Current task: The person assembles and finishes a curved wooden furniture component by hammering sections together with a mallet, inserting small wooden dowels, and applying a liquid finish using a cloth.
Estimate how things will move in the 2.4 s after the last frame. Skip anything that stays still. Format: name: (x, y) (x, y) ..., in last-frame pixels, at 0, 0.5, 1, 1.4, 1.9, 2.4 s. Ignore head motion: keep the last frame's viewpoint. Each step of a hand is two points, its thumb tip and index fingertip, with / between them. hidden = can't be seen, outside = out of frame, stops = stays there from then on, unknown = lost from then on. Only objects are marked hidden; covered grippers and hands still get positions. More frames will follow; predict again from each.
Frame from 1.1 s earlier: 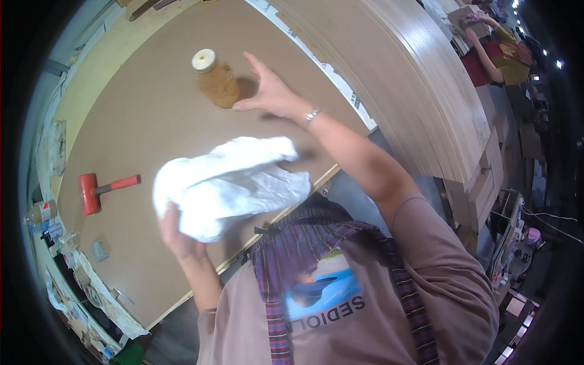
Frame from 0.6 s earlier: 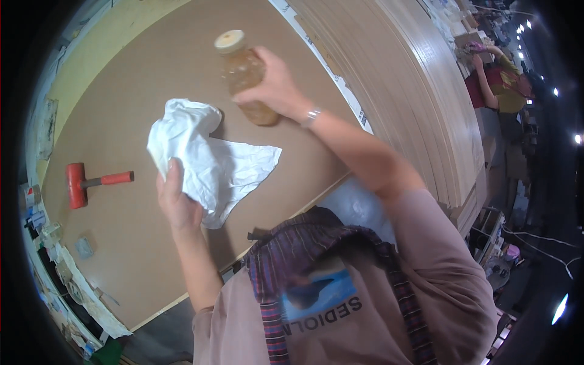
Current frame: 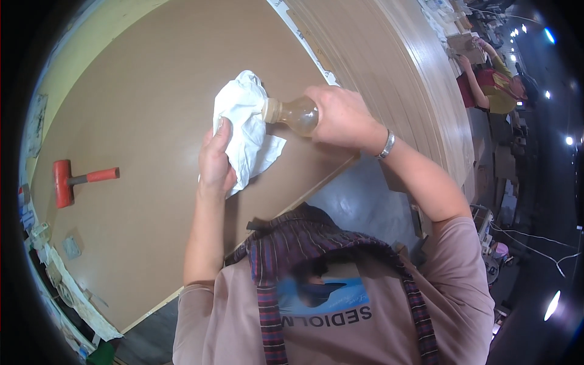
white cloth: (245, 130) (249, 131) (238, 138) (151, 175) (264, 168) (319, 96)
plastic bottle of amber liquid: (315, 117) (320, 107) (292, 109) (190, 94) (173, 106) (173, 106)
left hand: (225, 118)/(244, 107) (232, 120)/(250, 111) (211, 129)/(232, 118) (102, 212)/(113, 184) (232, 182)/(248, 159) (369, 73)/(347, 58)
right hand: (316, 124)/(316, 107) (330, 101)/(329, 99) (285, 109)/(292, 99) (185, 128)/(181, 79) (275, 82)/(273, 36) (434, 120)/(439, 86)

